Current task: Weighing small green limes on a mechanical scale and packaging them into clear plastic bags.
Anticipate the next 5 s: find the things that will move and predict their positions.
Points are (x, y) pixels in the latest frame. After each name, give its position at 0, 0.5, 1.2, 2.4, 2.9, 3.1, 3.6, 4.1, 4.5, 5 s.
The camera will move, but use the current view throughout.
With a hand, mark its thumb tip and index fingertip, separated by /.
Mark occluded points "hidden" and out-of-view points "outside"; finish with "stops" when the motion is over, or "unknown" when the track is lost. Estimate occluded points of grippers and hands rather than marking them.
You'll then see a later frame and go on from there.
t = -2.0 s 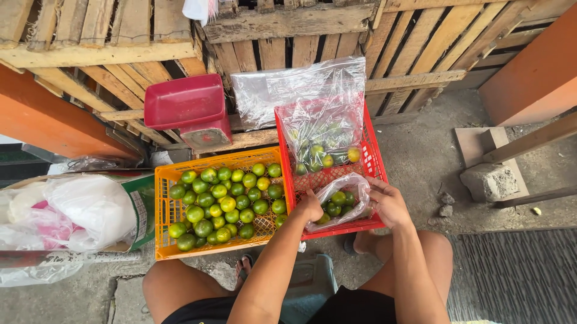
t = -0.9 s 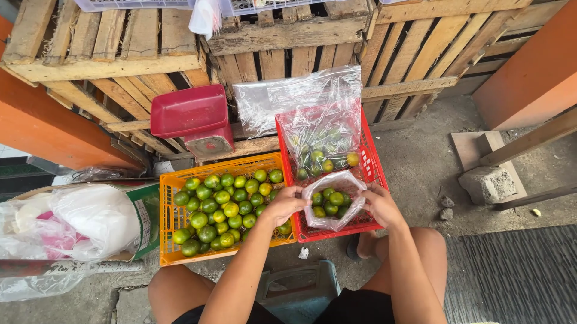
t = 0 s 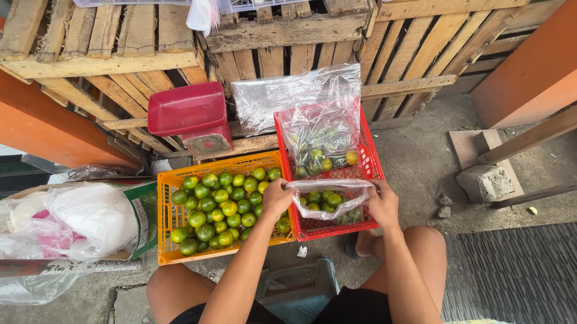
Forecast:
left hand: (294, 192)/(294, 189) (291, 203)/(282, 192) (293, 197)/(293, 192) (290, 193)/(293, 187) (276, 203)/(278, 195) (275, 196)/(274, 195) (291, 201)/(292, 193) (276, 196)/(274, 194) (273, 198)/(271, 198) (276, 193)/(274, 192)
right hand: (369, 188)/(366, 182) (365, 198)/(367, 179) (374, 188)/(365, 182) (372, 202)/(367, 190) (369, 204)/(370, 196) (378, 193)/(382, 193) (384, 193)/(390, 196) (377, 209)/(383, 201) (381, 207)/(380, 194) (375, 211)/(377, 205)

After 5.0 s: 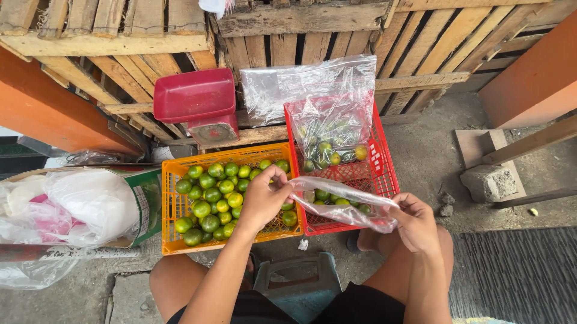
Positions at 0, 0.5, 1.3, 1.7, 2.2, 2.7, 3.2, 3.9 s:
clear zip bag filled with limes: (341, 203) (344, 200) (334, 208) (335, 206) (332, 209) (329, 207) (333, 208) (339, 196)
left hand: (289, 187)/(288, 186) (286, 187)/(282, 186) (267, 188)/(269, 190) (273, 187)/(269, 189) (264, 191)/(269, 191) (259, 194)/(267, 184) (277, 187)/(284, 185) (296, 195)/(298, 198)
right hand: (387, 209)/(390, 203) (392, 207)/(401, 202) (407, 215)/(404, 203) (409, 212)/(411, 192) (408, 220)/(415, 195) (399, 207)/(397, 206) (396, 201)/(392, 198) (384, 202)/(385, 200)

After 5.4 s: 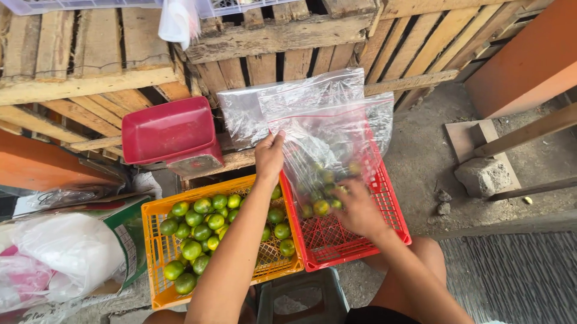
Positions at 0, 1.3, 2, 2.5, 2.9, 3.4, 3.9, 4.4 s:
left hand: (283, 133)/(288, 133) (329, 215)/(316, 183) (316, 222)/(321, 199) (263, 249)/(251, 228) (218, 267)/(206, 256) (221, 264)/(211, 256) (217, 267)/(214, 260) (216, 269)/(216, 261)
right hand: (329, 209)/(330, 191) (343, 214)/(341, 179) (346, 219)/(332, 192) (331, 234)/(330, 209) (275, 255)/(281, 228) (284, 249)/(287, 226) stops

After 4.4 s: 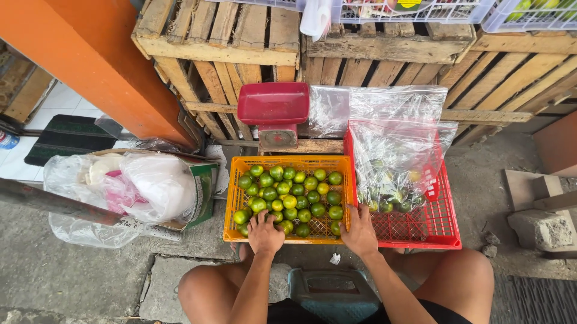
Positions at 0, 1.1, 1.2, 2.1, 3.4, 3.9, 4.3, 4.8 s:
empty clear zip bag: (337, 110) (337, 110) (337, 105) (339, 91) (399, 213) (403, 217) (411, 223) (407, 224)
left hand: (276, 226)/(275, 222) (276, 228)/(274, 223) (276, 229)/(275, 225) (278, 230)/(276, 226) (375, 228)/(364, 184) (361, 221)/(364, 210) (318, 202)/(327, 196) (337, 208)/(340, 210)
right hand: (340, 224)/(347, 206) (309, 131)/(322, 128) (305, 127)/(325, 122) (338, 90)/(334, 94) (448, 236)/(442, 227) (454, 238)/(453, 230) (471, 209)/(470, 210) (391, 253)/(408, 239)

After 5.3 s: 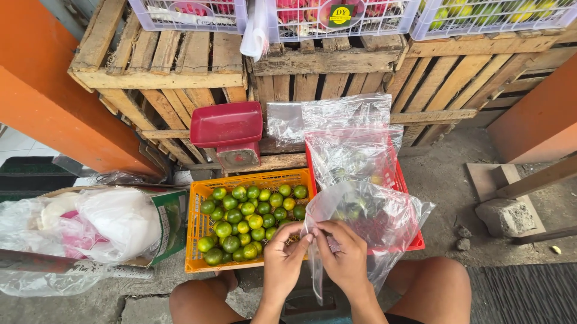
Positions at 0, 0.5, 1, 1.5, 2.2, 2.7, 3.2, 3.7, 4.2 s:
empty clear zip bag: (362, 227) (318, 261) (310, 254) (358, 259) (302, 241) (303, 245) (297, 221) (304, 206) (304, 202)
left hand: (310, 236)/(311, 228) (275, 234)/(276, 237) (260, 249)/(262, 256) (325, 271)/(318, 265) (256, 227)/(252, 237) (259, 238)/(240, 257) (261, 246)/(250, 236) (248, 240)/(247, 229) (252, 238)/(252, 231)
right hand: (317, 231)/(316, 225) (343, 230)/(338, 224) (345, 233)/(340, 241) (329, 255)/(327, 254) (365, 250)/(357, 240) (371, 252)/(365, 243) (365, 239)/(366, 233) (367, 240)/(358, 224) (369, 233)/(369, 220)

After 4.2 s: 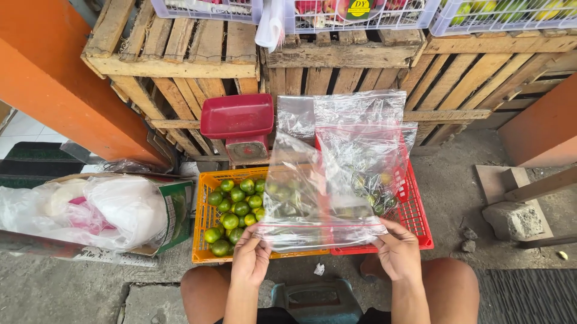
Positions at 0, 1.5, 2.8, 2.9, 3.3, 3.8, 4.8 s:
empty clear zip bag: (314, 198) (320, 216) (320, 217) (319, 213) (322, 212) (320, 222) (329, 242)
left hand: (260, 232)/(260, 225) (277, 243)/(263, 241) (273, 251)/(270, 239) (274, 246)/(266, 235) (260, 245)/(263, 230) (270, 243)/(264, 244) (274, 259)/(275, 257)
right hand: (378, 231)/(379, 219) (367, 245)/(369, 219) (374, 243)/(368, 221) (374, 243)/(366, 221) (392, 249)/(377, 218) (383, 238)/(385, 227) (382, 233)/(381, 236)

